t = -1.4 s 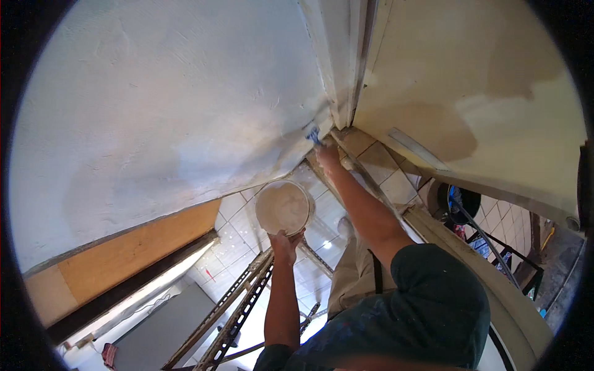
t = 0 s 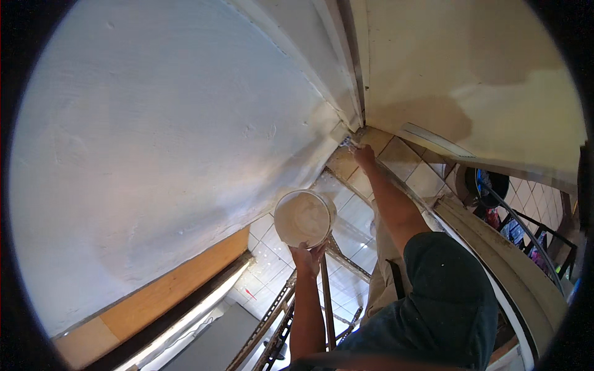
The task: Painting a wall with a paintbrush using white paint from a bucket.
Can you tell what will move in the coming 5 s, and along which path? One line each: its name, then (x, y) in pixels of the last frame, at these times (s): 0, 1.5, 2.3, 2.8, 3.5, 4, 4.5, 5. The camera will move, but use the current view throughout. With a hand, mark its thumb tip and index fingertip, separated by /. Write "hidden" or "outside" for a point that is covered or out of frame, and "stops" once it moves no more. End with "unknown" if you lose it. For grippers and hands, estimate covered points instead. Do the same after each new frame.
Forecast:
white paint bucket: (303, 219) (301, 252) (338, 243) (340, 240) (332, 217) (329, 230) (331, 227) (329, 219)
blue-handled paintbrush: (346, 142) (303, 212) (335, 233) (344, 238) (331, 199) (307, 186) (314, 177) (325, 168)
left hand: (303, 238)/(298, 231) (310, 272)/(293, 267) (334, 264)/(317, 252) (341, 262)/(320, 253) (342, 231)/(325, 230) (338, 243)/(323, 246) (340, 239)/(328, 242) (340, 230)/(326, 234)
right hand: (347, 146)/(352, 148) (322, 215)/(320, 212) (347, 240)/(347, 233) (350, 234)/(347, 230) (344, 202)/(341, 201) (309, 192)/(310, 192) (317, 180)/(318, 183) (327, 170)/(328, 171)

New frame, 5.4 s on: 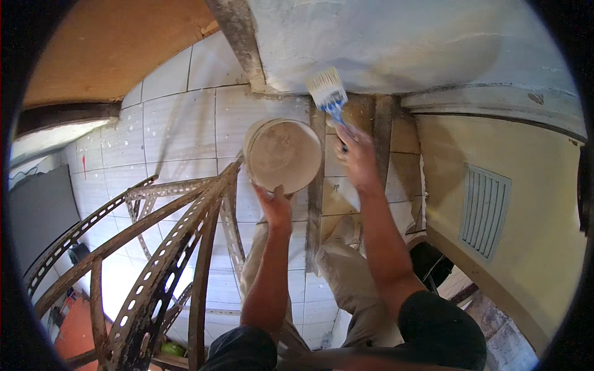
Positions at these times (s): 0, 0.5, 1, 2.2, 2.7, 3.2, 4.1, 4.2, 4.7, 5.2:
white paint bucket: (283, 156) (302, 156) (303, 152) (291, 162) (274, 170) (271, 174) (264, 173) (266, 172) (267, 171) (277, 161)
blue-handled paintbrush: (333, 105) (297, 144) (295, 162) (305, 156) (300, 156) (305, 93) (290, 97) (293, 102) (299, 108) (319, 107)
left hand: (280, 189)/(251, 173) (299, 189)/(274, 174) (301, 189)/(279, 173) (290, 200)/(266, 187) (284, 200)/(253, 188) (281, 202)/(251, 192) (274, 200)/(246, 189) (275, 198)/(249, 188) (276, 196)/(250, 186) (284, 188)/(255, 179)
right hand: (339, 127)/(331, 128) (306, 155)/(307, 154) (310, 164)/(309, 160) (300, 168)/(305, 164) (304, 175)/(305, 174) (304, 96)/(301, 97) (287, 114)/(284, 114) (290, 114)/(288, 114) (297, 128)/(293, 122) (319, 111)/(317, 113)

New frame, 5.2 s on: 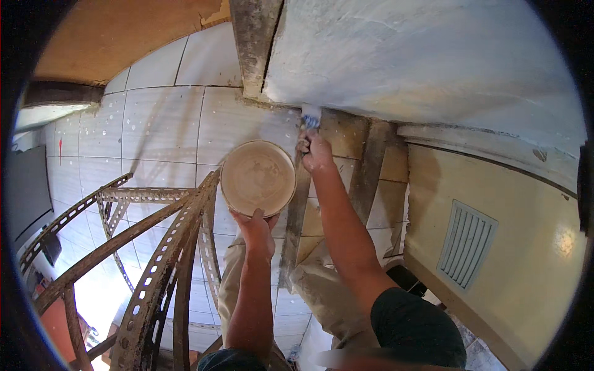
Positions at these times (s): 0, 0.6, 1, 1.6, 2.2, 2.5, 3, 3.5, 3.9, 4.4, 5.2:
white paint bucket: (258, 179) (248, 178) (278, 173) (263, 177) (336, 164) (283, 188) (403, 277) hidden hidden hidden hidden
blue-handled paintbrush: (309, 123) (316, 120) (354, 117) (339, 132) (398, 134) (391, 115) (514, 277) hidden hidden hidden hidden
left hand: (264, 210)/(233, 196) (262, 206)/(232, 191) (271, 209)/(243, 190) (282, 203)/(253, 182) (307, 200)/(280, 176) (277, 222)/(245, 197) (361, 332)/(318, 287) unknown
right hand: (308, 128)/(306, 130) (322, 126)/(316, 131) (344, 132)/(343, 132) (360, 137)/(354, 144) (371, 143)/(370, 145) (388, 126)/(383, 131) (496, 315)/(493, 292) unknown

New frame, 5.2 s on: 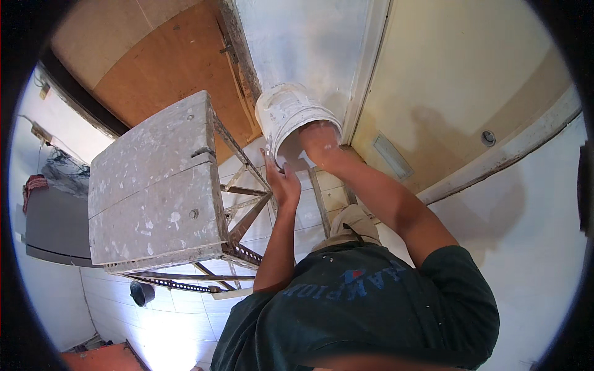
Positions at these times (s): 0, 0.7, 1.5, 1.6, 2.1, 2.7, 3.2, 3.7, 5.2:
white paint bucket: (295, 125) (283, 130) (275, 149) (280, 155) (283, 171) (290, 173) (288, 179) (275, 184) (278, 170)
blue-handled paintbrush: (292, 139) (287, 151) (320, 152) (326, 152) (310, 137) (294, 138) (290, 137) (280, 163) (296, 142)
left hand: (282, 165)/(264, 152) (279, 169)/(271, 161) (275, 174)/(255, 164) (279, 177)/(259, 168) (281, 189)/(262, 180) (285, 186)/(271, 181) (286, 192)/(272, 185) (276, 195)/(262, 189) (274, 182)/(260, 177)
right hand: (306, 140)/(307, 138) (297, 147)/(288, 138) (345, 157)/(338, 156) (346, 155)/(338, 155) (314, 145)/(312, 145) (293, 142)/(293, 145) (291, 142)/(291, 144) (279, 165)/(279, 167) (297, 149)/(296, 149)

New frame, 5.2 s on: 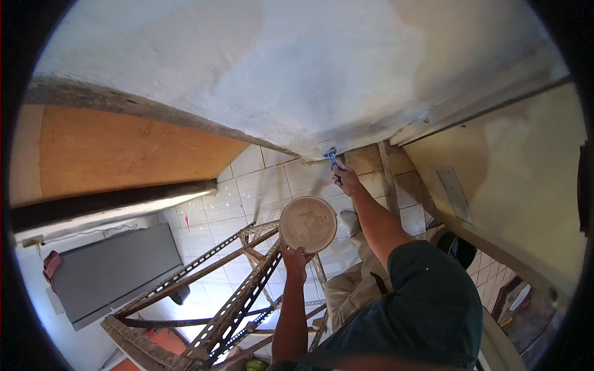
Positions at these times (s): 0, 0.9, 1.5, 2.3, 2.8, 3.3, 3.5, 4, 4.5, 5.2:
white paint bucket: (308, 224) (318, 278) (337, 370) outside outside outside outside (177, 361) (163, 345) (165, 317)
blue-handled paintbrush: (331, 156) (321, 217) (338, 353) outside outside outside outside (176, 353) (163, 339) (165, 311)
left hand: (305, 249)/(285, 234) (309, 299)/(288, 278) outside/(306, 363) outside outside outside outside (185, 367)/(182, 364) (170, 350)/(169, 348) (170, 323)/(172, 321)
right hand: (333, 168)/(331, 166) (354, 265)/(342, 244) outside outside outside outside outside (171, 352)/(167, 349) (162, 326)/(163, 325) (174, 302)/(177, 301)

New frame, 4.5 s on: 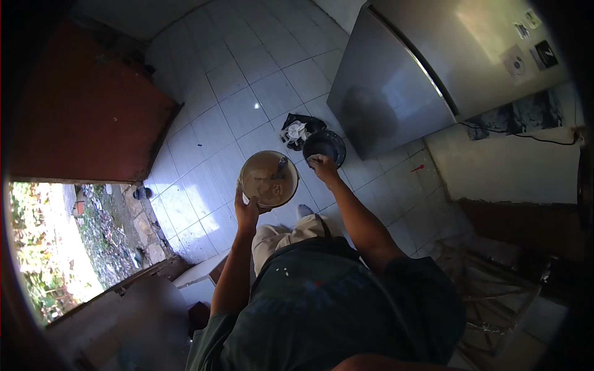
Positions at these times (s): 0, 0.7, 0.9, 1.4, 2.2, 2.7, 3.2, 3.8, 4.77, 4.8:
white paint bucket: (269, 179) (263, 135) (258, 131) (269, 135) (266, 129) stops
blue-handled paintbrush: (279, 169) (273, 124) (267, 121) (274, 123) stops
small clear plastic bag of white paint: (295, 131) (295, 131) (295, 131) (303, 132) (256, 130) stops
left hand: (257, 197)/(246, 182) (254, 142)/(246, 137) (251, 138)/(243, 132) (261, 142)/(254, 141) (260, 148)/(262, 149) (259, 140)/(260, 144) (259, 142)/(260, 140) stops
right hand: (309, 161)/(308, 161) (297, 142)/(298, 146) (294, 141)/(302, 144) (305, 140)/(306, 142) (259, 138)/(260, 138) (263, 137)/(262, 139) (261, 137)/(259, 140) stops

